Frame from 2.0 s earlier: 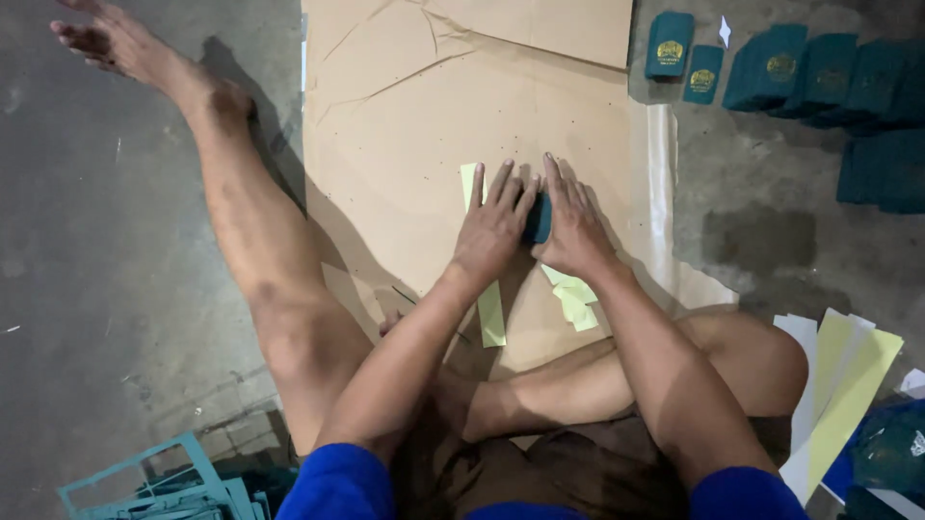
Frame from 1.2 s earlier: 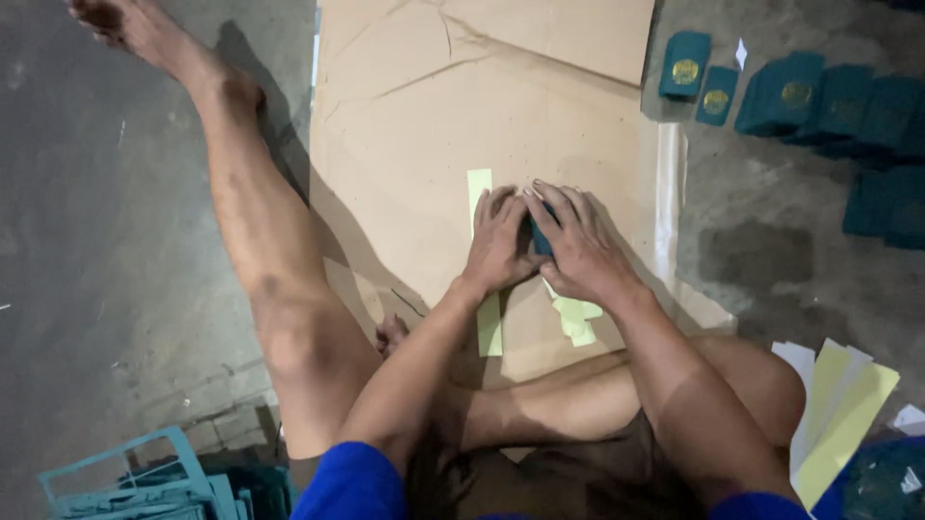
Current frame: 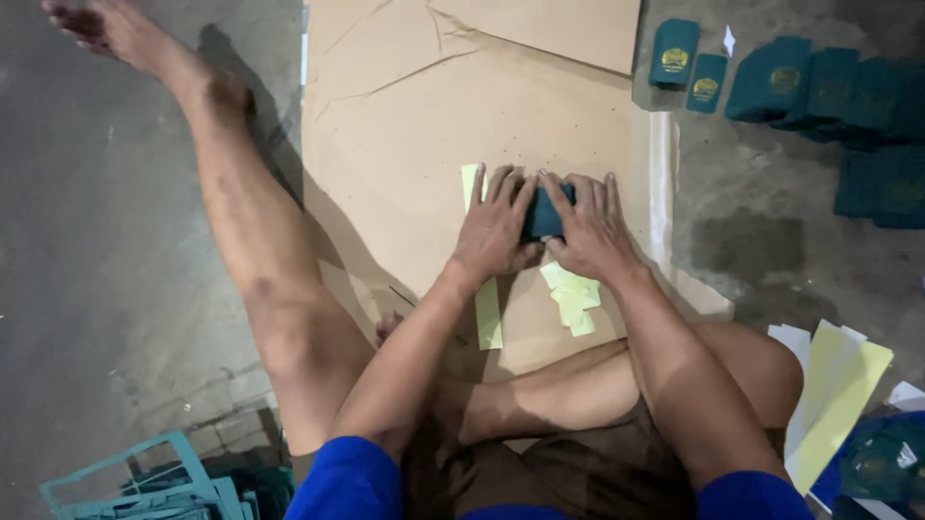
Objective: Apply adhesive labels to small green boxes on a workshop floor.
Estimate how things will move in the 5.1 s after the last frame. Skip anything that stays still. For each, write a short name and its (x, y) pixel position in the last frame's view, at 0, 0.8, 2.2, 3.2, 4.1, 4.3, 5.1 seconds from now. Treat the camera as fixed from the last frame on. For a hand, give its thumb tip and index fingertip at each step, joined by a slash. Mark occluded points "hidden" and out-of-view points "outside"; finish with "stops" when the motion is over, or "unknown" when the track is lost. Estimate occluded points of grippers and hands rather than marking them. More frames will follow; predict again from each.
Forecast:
stack of green cards with gold emblem: (546, 211) (551, 220) (513, 224) (509, 227) (510, 206) stops
yellow-backed white adhesive strip: (487, 296) (487, 296) (487, 296) (487, 296) (487, 296) (507, 279) (533, 286)
left hand: (535, 247)/(529, 179) (554, 253)/(539, 186) (503, 227)/(487, 221) (503, 230)/(488, 228) (518, 294)/(505, 268) (513, 285)/(502, 263) (522, 278)/(517, 267)
right hand: (552, 240)/(546, 172) (555, 249)/(537, 184) (540, 220)/(535, 221) (532, 227)/(532, 232) (540, 268)/(539, 261) (534, 264)/(531, 258) (527, 267)/(526, 247)

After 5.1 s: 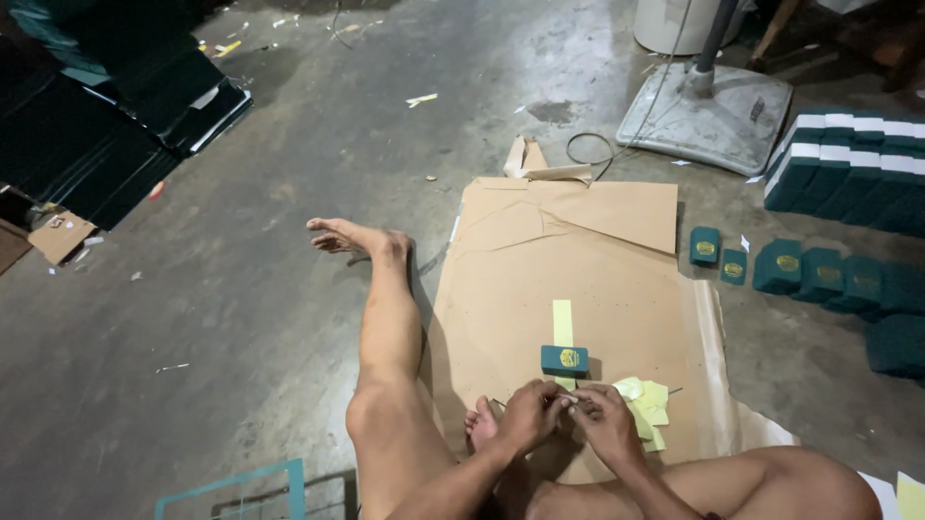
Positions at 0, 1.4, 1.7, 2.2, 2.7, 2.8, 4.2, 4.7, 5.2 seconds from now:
yellow-backed white adhesive strip: (564, 339) (560, 340) (561, 340) (560, 340) (559, 341) (558, 342) (560, 345) (561, 349) (574, 358)
right hand: (573, 411)/(574, 394) (567, 401)/(567, 395) (568, 401)/(568, 395) (569, 402)/(568, 397) (569, 402)/(568, 397) (567, 404)/(566, 399) (573, 404)/(585, 399) (572, 415)/(573, 413) (594, 459)/(591, 456)

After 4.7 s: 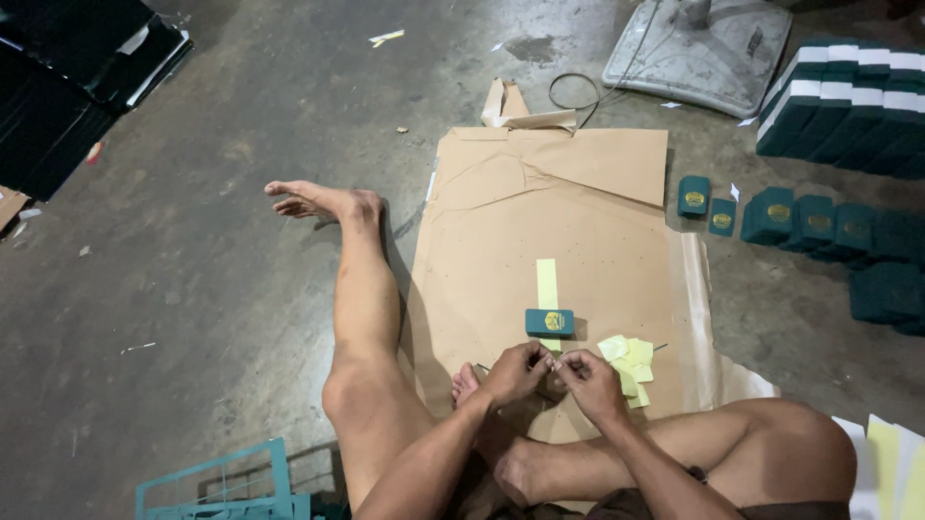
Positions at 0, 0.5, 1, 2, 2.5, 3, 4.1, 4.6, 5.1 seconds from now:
yellow-backed white adhesive strip: (548, 303) (563, 313) (559, 318) (559, 356) (560, 356) (551, 360) stops
small yellow backing paper piece: hidden hidden hidden hidden (580, 394) (629, 364) hidden hidden hidden
left hand: (551, 361)/(547, 360) (554, 353)/(549, 350) (558, 370)/(557, 363) (563, 391)/(569, 401) (562, 388)/(572, 398) (541, 380)/(530, 385) (532, 350)/(536, 328) (547, 336)/(541, 332) (543, 342)/(543, 338)
right hand: (559, 366)/(560, 364) (579, 406)/(577, 403) (569, 377)/(571, 368) (563, 394)/(565, 393) (582, 391)/(584, 390) (632, 364)/(633, 345) (571, 353)/(566, 338) (574, 353)/(568, 339) (563, 295)/(554, 270)

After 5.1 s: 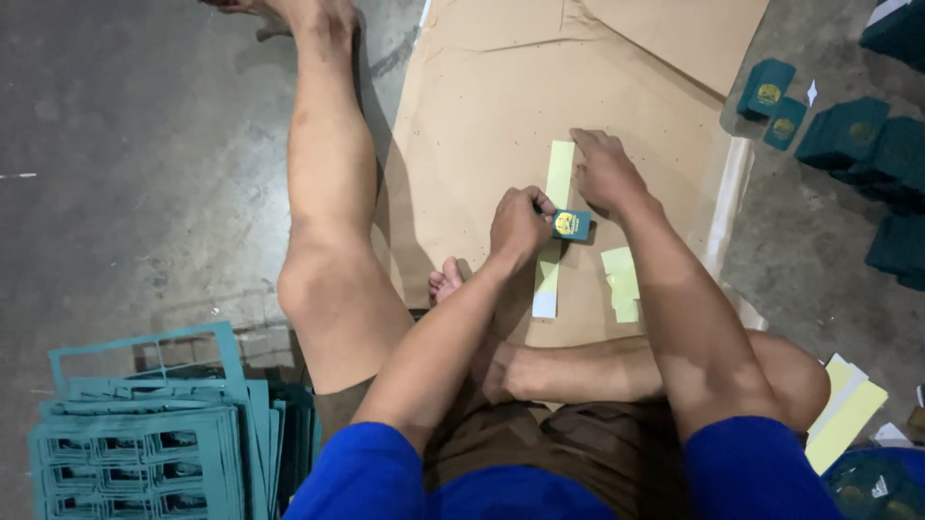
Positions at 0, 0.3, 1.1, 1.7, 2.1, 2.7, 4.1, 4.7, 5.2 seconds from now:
yellow-backed white adhesive strip: (551, 247) (552, 248) (553, 255) (556, 253) (554, 255) (553, 257) (568, 233) stops
left hand: (546, 217)/(547, 211) (549, 218)/(548, 211) (552, 220)/(542, 200) (558, 221)/(542, 204) (555, 218)/(541, 199) (554, 218)/(553, 211) (548, 243)/(564, 230) (543, 247)/(564, 234) (560, 248)/(565, 230)
right hand: (581, 162)/(577, 126) (564, 169)/(573, 150) (569, 222)/(579, 191) (568, 189)/(574, 185) (561, 204)/(577, 202) (572, 225)/(572, 211) (583, 248)/(576, 246) (572, 246)/(570, 248) (571, 244)/(570, 246)

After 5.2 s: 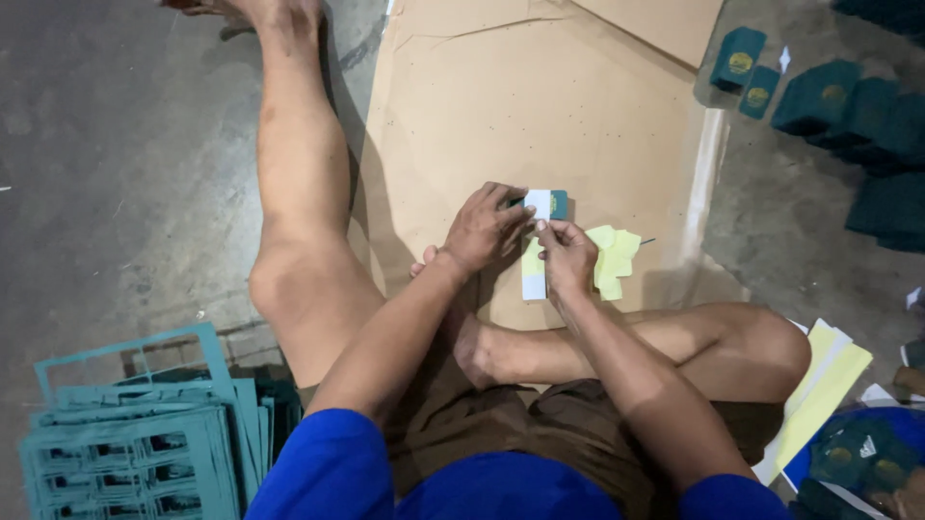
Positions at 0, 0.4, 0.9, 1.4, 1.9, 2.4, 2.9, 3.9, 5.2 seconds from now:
left hand: (528, 227)/(531, 208) (524, 222)/(530, 208) (522, 224)/(525, 210) (516, 234)/(523, 216) (519, 235)/(519, 217) (518, 230)/(519, 215) (519, 225)/(517, 214) (521, 201)/(504, 203) (514, 203)/(519, 198)
right hand: (541, 222)/(540, 225) (562, 258)/(553, 241) (544, 263)/(537, 248) (541, 241)/(535, 224) (539, 226)/(537, 220) (550, 226)/(540, 212) (538, 219)/(540, 208) (532, 207)/(542, 202) (533, 189)/(556, 187)

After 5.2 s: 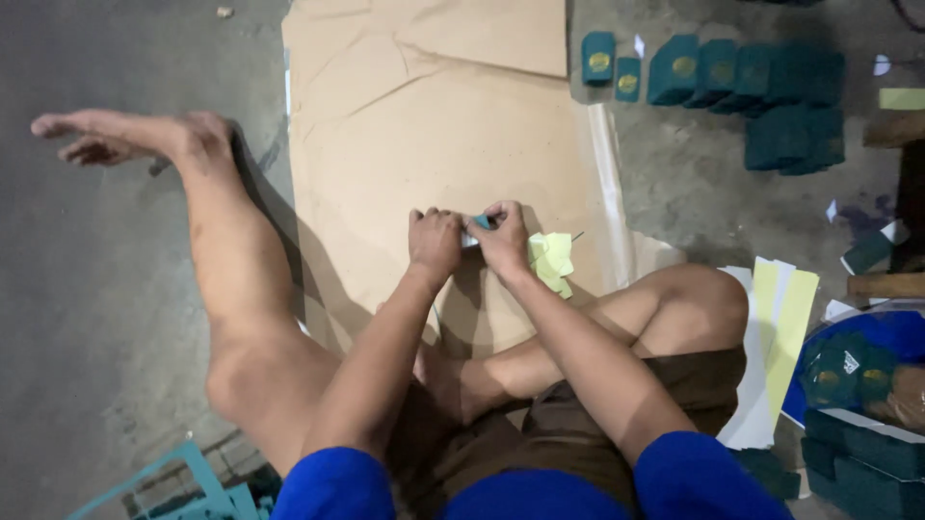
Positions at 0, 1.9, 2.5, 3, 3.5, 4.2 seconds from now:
left hand: (455, 237)/(459, 230) (610, 194)/(555, 134) (609, 209)/(555, 143) (540, 155)/(505, 134) (462, 239)/(449, 217) (441, 257)/(433, 238)

